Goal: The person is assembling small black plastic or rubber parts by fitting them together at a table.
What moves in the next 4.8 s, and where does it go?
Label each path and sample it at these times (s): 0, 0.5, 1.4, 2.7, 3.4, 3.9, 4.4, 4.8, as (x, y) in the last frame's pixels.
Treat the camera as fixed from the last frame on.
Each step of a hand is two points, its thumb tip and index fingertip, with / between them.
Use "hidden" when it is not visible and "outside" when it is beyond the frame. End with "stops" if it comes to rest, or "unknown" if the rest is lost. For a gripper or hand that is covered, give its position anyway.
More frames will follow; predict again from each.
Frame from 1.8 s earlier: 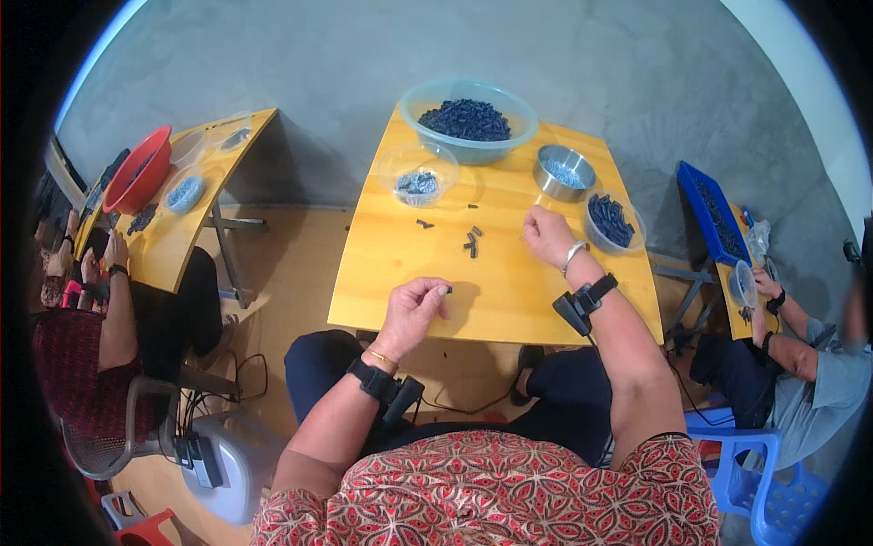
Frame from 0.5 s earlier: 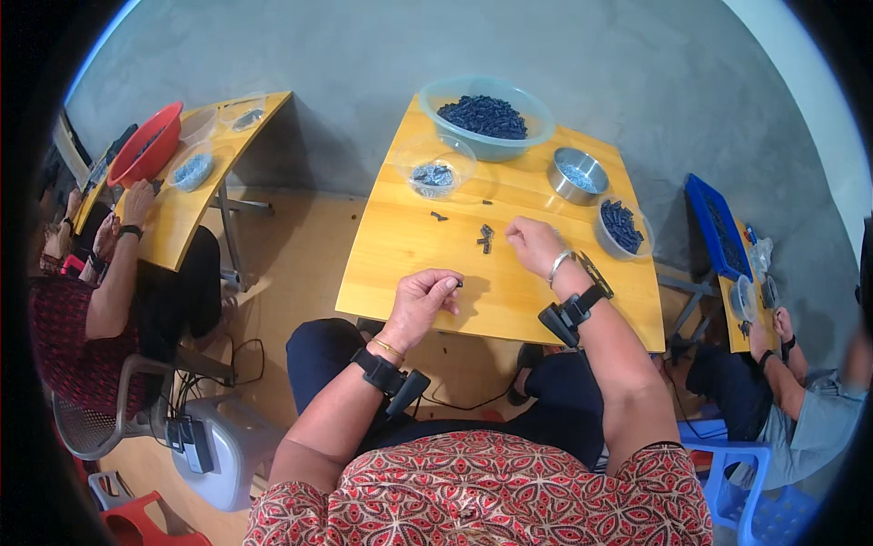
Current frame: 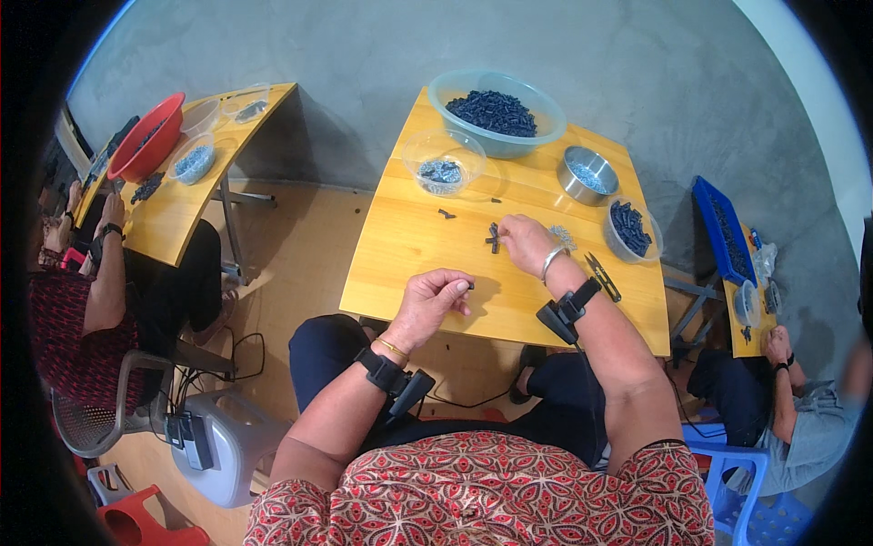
small black plastic housing: (471, 285) (469, 285) (475, 299) (513, 381) (523, 386) (526, 383) (517, 369) (508, 364)
tiny light blue insert: hidden hidden hidden (521, 382) (528, 384) (522, 377) (516, 371) (512, 366)
left hand: (463, 287)/(471, 286) (462, 286)/(470, 286) (465, 295)/(476, 299) (499, 378)/(518, 377) (512, 393)/(521, 383) (514, 390)/(522, 380) (503, 376)/(515, 363) (497, 366)/(505, 360)
right hand: (502, 238)/(502, 235) (509, 248)/(511, 243) (523, 299)/(523, 296) (529, 389)/(537, 383) (532, 388)/(536, 384) (531, 387)/(535, 386) (530, 379)/(534, 373) (518, 379)/(521, 379)

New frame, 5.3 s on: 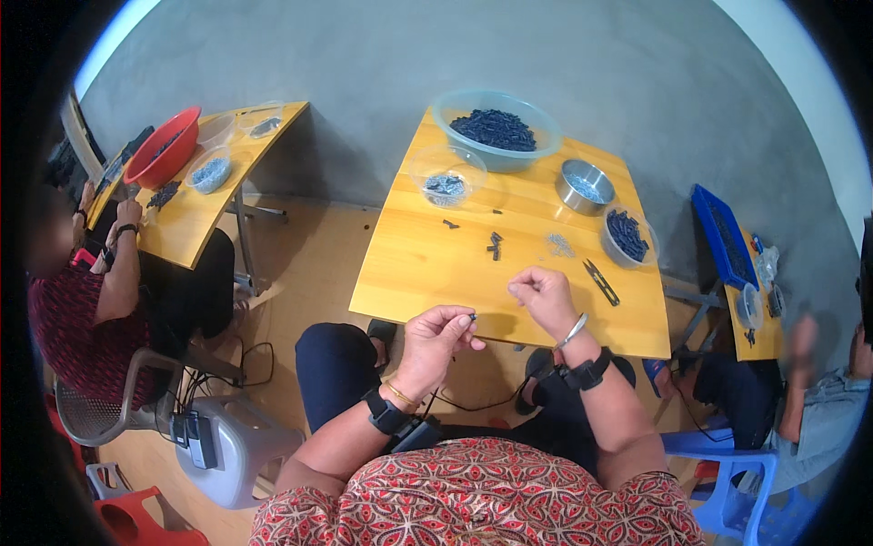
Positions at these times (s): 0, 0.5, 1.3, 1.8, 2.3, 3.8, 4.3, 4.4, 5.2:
small black plastic housing: (472, 317) (440, 302) (451, 305) (481, 317) (510, 348) (512, 354) (511, 353) (515, 353) (517, 365)
tiny light blue insert: (475, 315) (443, 301) (455, 303) (486, 316) (515, 347) hidden hidden hidden hidden
small black plastic plug: (447, 222) (447, 222) hidden hidden (543, 384) (532, 382) (528, 383) (529, 383) (531, 392)
left hand: (463, 321)/(471, 316) (431, 307)/(440, 300) (442, 308)/(452, 304) (468, 322)/(482, 316) (491, 349)/(507, 348) (496, 354)/(510, 350) (499, 354)/(509, 350) (501, 354)/(510, 350) (503, 364)/(512, 360)
right hand: (512, 286)/(510, 286) (453, 234)/(457, 229) (495, 223)/(491, 221) (532, 290)/(523, 280) (547, 356)/(540, 351) (529, 366)/(535, 365) (530, 364)/(529, 370) (531, 362)/(530, 368) (527, 372)/(531, 374)

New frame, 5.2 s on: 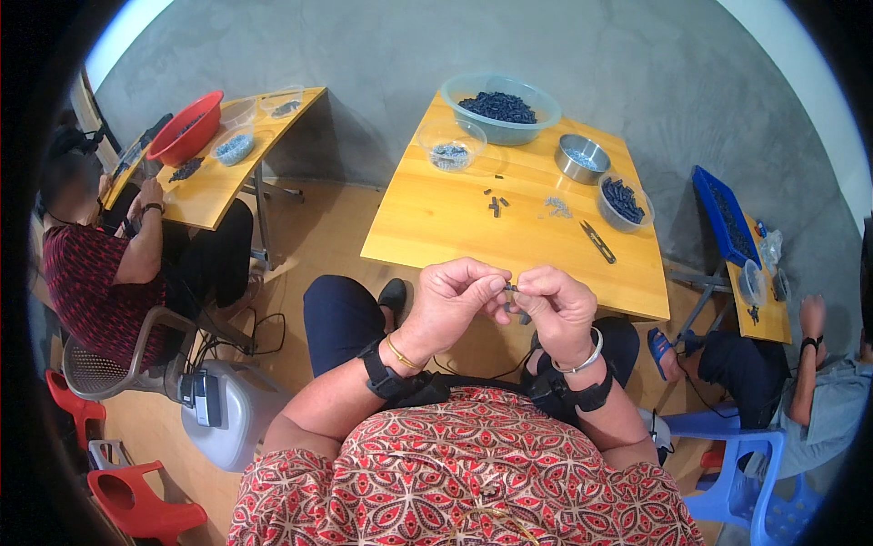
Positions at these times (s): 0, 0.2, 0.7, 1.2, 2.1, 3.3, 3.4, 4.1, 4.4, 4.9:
small black plastic housing: (507, 285) (502, 282) (504, 284) (507, 287) (510, 282) (503, 275) (506, 276) (505, 266) (507, 266) hidden
right hand: (517, 294)/(521, 294) (517, 293)/(520, 294) (519, 294)/(524, 292) (518, 292)/(522, 291) (520, 285)/(522, 288) (517, 286)/(519, 281) (513, 283)/(515, 280) (512, 274)/(512, 274) (526, 240)/(521, 237) (501, 235)/(495, 236)

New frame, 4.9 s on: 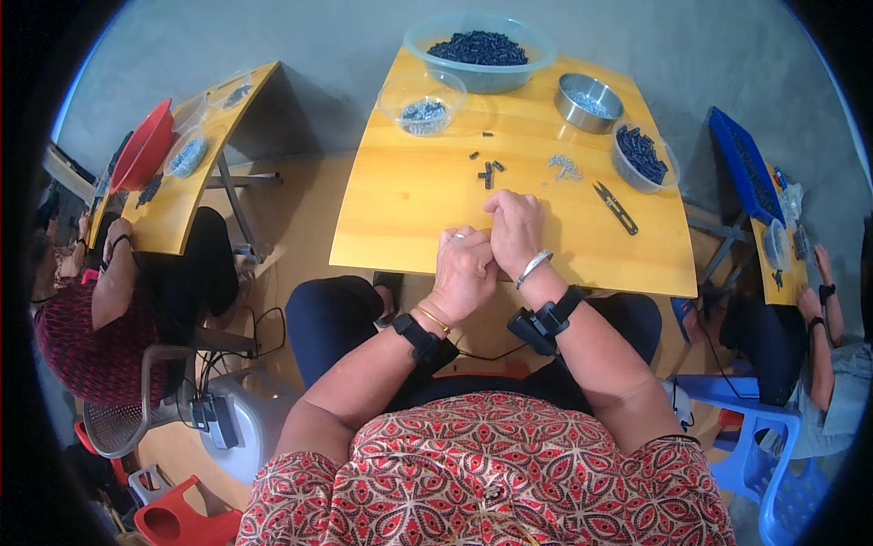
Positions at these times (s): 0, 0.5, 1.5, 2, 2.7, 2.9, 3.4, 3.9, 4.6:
small black plastic housing: hidden hidden (511, 253) (514, 263) (510, 263) (504, 261) (487, 265) (502, 303) (517, 331)
small black plastic plug: hidden hidden hidden (522, 259) (513, 256) (506, 252) (489, 253) (505, 293) (527, 323)
black thread snips: (617, 207) (617, 207) (617, 207) (617, 207) (617, 207) (611, 203) (613, 215) (625, 337) (571, 397)
left hand: (489, 263)/(490, 265) (490, 259)/(491, 261) (493, 251)/(504, 261) (497, 266)/(512, 265) (495, 271)/(509, 272) (490, 265)/(506, 269) (472, 270)/(492, 275) (487, 324)/(515, 296) (510, 358)/(522, 326)
right hand: (497, 211)/(490, 213) (500, 214)/(495, 214) (522, 260)/(522, 255) (530, 265)/(528, 259) (584, 216)/(583, 209) (616, 209)/(622, 198) (608, 232)/(619, 222) (602, 352)/(598, 308) (557, 385)/(551, 351)

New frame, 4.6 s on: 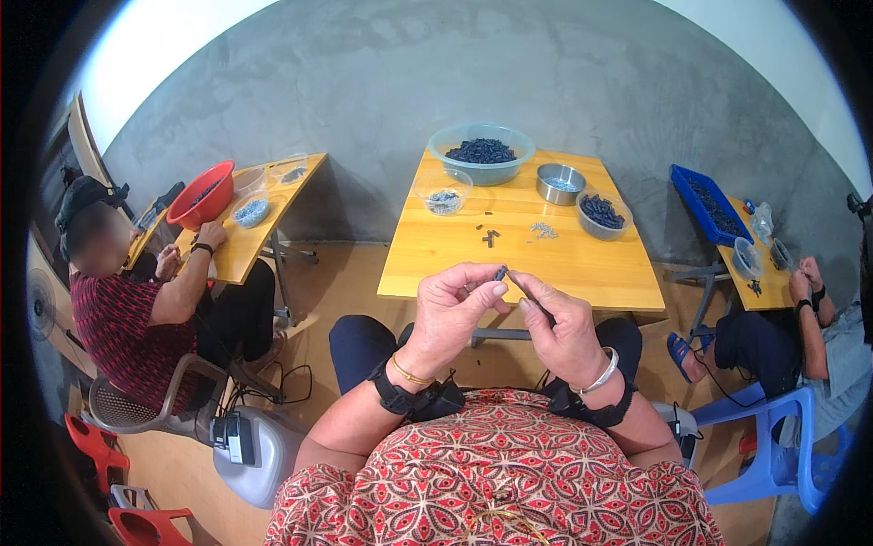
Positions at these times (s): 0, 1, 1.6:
small black plastic housing: (499, 274) (512, 281) (512, 291)
small black plastic plug: (503, 269) (519, 277) (519, 288)

